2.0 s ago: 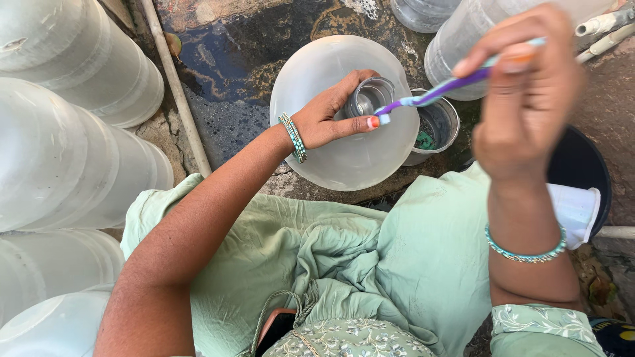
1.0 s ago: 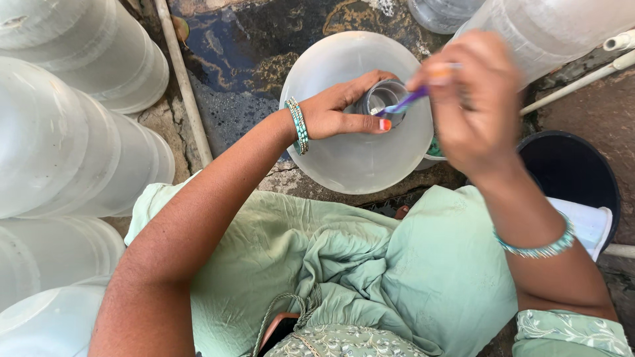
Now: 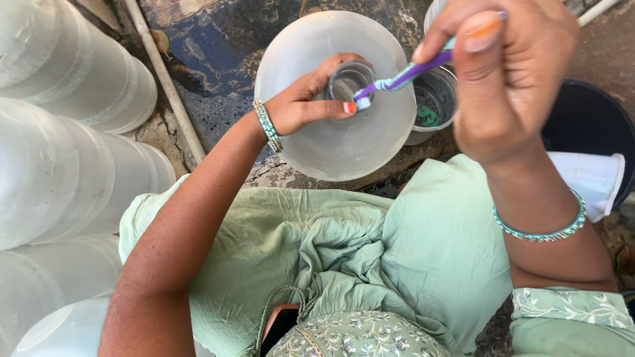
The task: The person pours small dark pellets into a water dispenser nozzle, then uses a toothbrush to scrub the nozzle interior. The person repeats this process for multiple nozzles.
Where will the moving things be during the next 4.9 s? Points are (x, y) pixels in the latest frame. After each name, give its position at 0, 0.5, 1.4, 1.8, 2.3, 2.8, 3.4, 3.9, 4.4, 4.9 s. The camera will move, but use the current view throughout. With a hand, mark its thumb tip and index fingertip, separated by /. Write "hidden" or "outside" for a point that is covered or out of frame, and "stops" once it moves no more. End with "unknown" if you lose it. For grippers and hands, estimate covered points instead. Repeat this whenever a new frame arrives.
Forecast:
purple and teal toothbrush: (417, 69) (363, 84) (368, 90) (386, 94) (350, 75) (350, 87) (363, 82) (355, 79) (364, 73) (397, 79)
large translucent water jug: (335, 96) (335, 97) (340, 98) (338, 100) (327, 90) (318, 106) (334, 102) (326, 98) (326, 101) (335, 102)
left hand: (350, 114)/(367, 66) (353, 118)/(368, 62) (352, 119)/(369, 79) (352, 120)/(370, 76) (360, 104)/(335, 34) (342, 127)/(350, 64) (355, 138)/(356, 45) (359, 128)/(344, 35) (367, 114)/(356, 53) (367, 117)/(367, 62)
right hand: (428, 33)/(409, 58) (376, 51)/(380, 74) (368, 65)/(377, 85) (400, 72)/(396, 91) (345, 56)/(350, 71) (352, 59)/(354, 80) (353, 48)/(366, 72) (350, 56)/(361, 69) (363, 50)/(368, 64) (431, 48)/(406, 71)

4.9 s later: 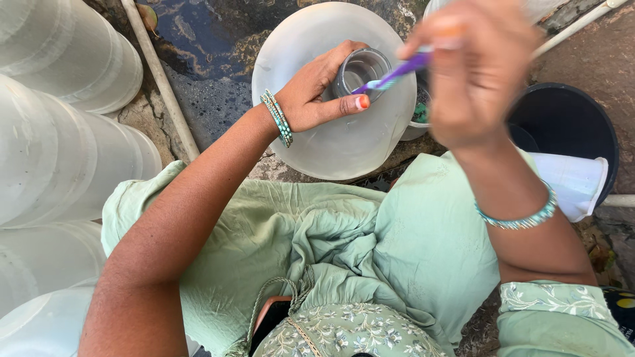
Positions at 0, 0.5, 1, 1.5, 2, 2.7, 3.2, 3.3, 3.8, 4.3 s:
purple and teal toothbrush: (405, 68) (357, 78) (363, 84) (401, 75) (425, 81) (371, 97) (376, 53) (374, 50) (381, 59) (368, 72)
left hand: (366, 108)/(368, 52) (359, 109)/(364, 65) (360, 106)/(359, 65) (361, 111)/(368, 58) (358, 113)/(367, 62) (370, 129)/(386, 80) (365, 120)/(374, 43) (356, 125)/(365, 27) (365, 117)/(369, 42) (371, 118)/(371, 62)
right hand: (445, 37)/(413, 62) (358, 34)/(361, 63) (378, 49)/(376, 75) (439, 50)/(414, 72) (479, 56)/(440, 74) (362, 52)/(373, 70) (394, 23)/(382, 34) (391, 29)/(382, 32) (384, 28)/(385, 50) (366, 36)/(370, 57)

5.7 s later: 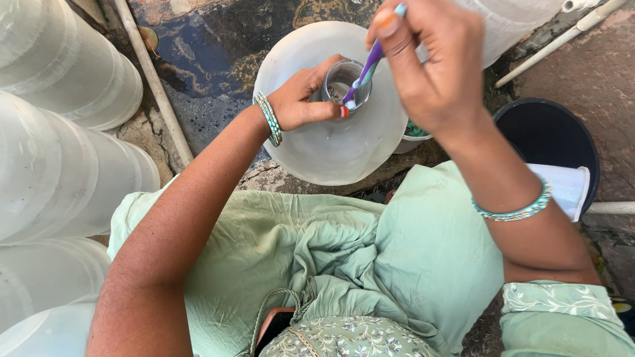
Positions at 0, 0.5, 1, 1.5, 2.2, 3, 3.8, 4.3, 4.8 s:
purple and teal toothbrush: (371, 61) (377, 67) (381, 67) (355, 77) (365, 87) (361, 102) (394, 95) (358, 97) (348, 102)
large translucent water jug: (332, 103) (332, 105) (332, 104) (333, 104) (337, 108) (338, 110) (341, 109) (338, 108) (315, 115)
left hand: (342, 115)/(354, 76) (341, 121)/(357, 78) (342, 117)/(359, 75) (340, 116)/(359, 77) (350, 121)/(368, 78) (355, 126)/(372, 81) (351, 128)/(371, 83) (365, 140)/(365, 66) (344, 143)/(351, 92)
right hand: (387, 28)/(381, 47) (390, 35)/(384, 51) (409, 28)/(399, 47) (369, 40)/(370, 52) (371, 56)/(373, 77) (372, 67)/(378, 87) (419, 63)/(406, 80) (358, 56)/(366, 81) (346, 71)/(354, 97)

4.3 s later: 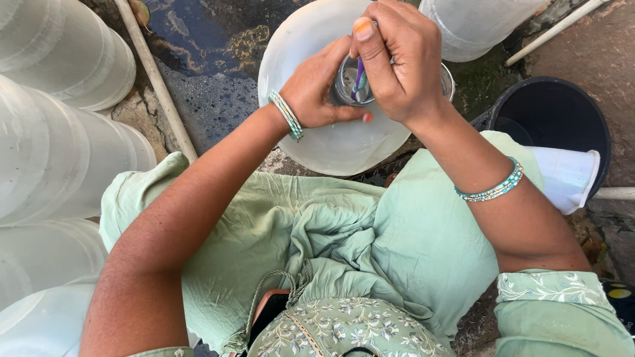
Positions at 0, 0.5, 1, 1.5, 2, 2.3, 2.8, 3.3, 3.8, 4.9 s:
purple and teal toothbrush: (360, 72) (349, 78) (353, 90) (358, 49) (356, 54) (346, 50) (345, 61) (380, 55) (401, 65) (413, 66)
large translucent water jug: (338, 86) (314, 94) (319, 94) (317, 87) (312, 88) (313, 86) (315, 85) (317, 85) stops
left hand: (367, 121)/(368, 40) (344, 123)/(352, 69) (349, 126)/(362, 74) (357, 113)/(361, 38) (359, 101)/(356, 47) (359, 97)/(357, 28) (353, 102)/(354, 52) (347, 103)/(348, 62) (342, 102)/(348, 65) (347, 108)/(355, 69)
right hand: (361, 26)/(369, 55) (348, 42)/(356, 73) (341, 54)/(358, 67) (376, 6)/(360, 42) (376, 27)/(360, 42) (370, 28)/(352, 40) (346, 35)/(348, 55) (417, 20)/(396, 49) (429, 46)/(406, 64) (452, 29)/(420, 55)

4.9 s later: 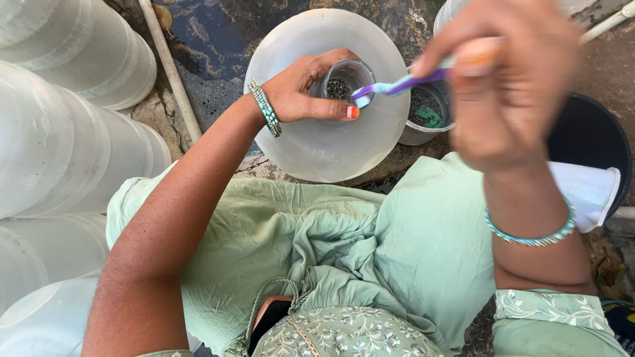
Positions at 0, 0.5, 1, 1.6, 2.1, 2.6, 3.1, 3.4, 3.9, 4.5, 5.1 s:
purple and teal toothbrush: (412, 80) (424, 89) (404, 72) (412, 75) (374, 77) (369, 91) (364, 103) (363, 75) (356, 63) (358, 77) (359, 71)
left hand: (353, 117)/(362, 77) (343, 112)/(353, 76) (345, 116)/(357, 82) (350, 116)/(361, 81) (357, 117)/(364, 80) (362, 121)/(358, 92) (371, 126)/(381, 90) (372, 122)/(381, 52) (349, 113)/(358, 38) (353, 124)/(366, 49) (358, 118)/(363, 64)
right hand: (447, 46)/(421, 68) (460, 74)/(428, 78) (444, 38)/(415, 65) (465, 44)/(436, 59) (407, 42)/(402, 64) (347, 72)/(366, 87) (351, 72)/(371, 77) (366, 31)/(366, 64) (371, 35)/(360, 40) (358, 46)/(356, 60) (375, 48)/(367, 59)

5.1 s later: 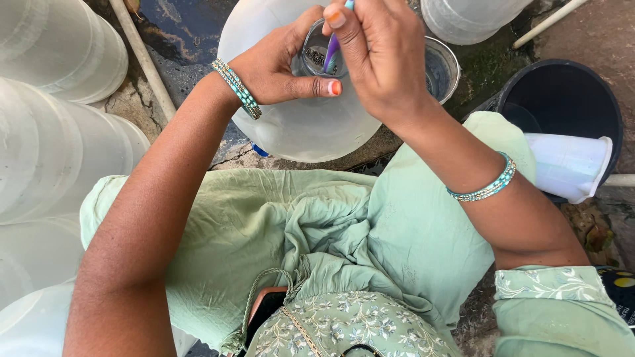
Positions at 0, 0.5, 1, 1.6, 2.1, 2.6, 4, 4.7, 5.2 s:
purple and teal toothbrush: (333, 44) (360, 44) (410, 34) (370, 34) (340, 35) (340, 17) (406, 23) (395, 37) (399, 38)
large translucent water jug: (304, 69) (304, 70) (308, 73) (317, 79) (313, 78) (307, 70) (310, 69) (313, 74) (319, 78)
left hand: (339, 96)/(341, 36) (343, 82)/(348, 29) (343, 85)/(350, 23) (357, 100)/(369, 62) (362, 89)/(368, 26) (348, 73)/(357, 9) (340, 76)/(352, 37) (344, 82)/(356, 41) (358, 84)/(365, 45)
right hand: (348, 16)/(342, 30) (395, 16)/(384, 27) outside/(470, 17) (328, 36)/(346, 40) outside/(337, 24) outside/(358, 5) outside/(447, 24) (456, 11)/(431, 33) (476, 7)/(458, 32)

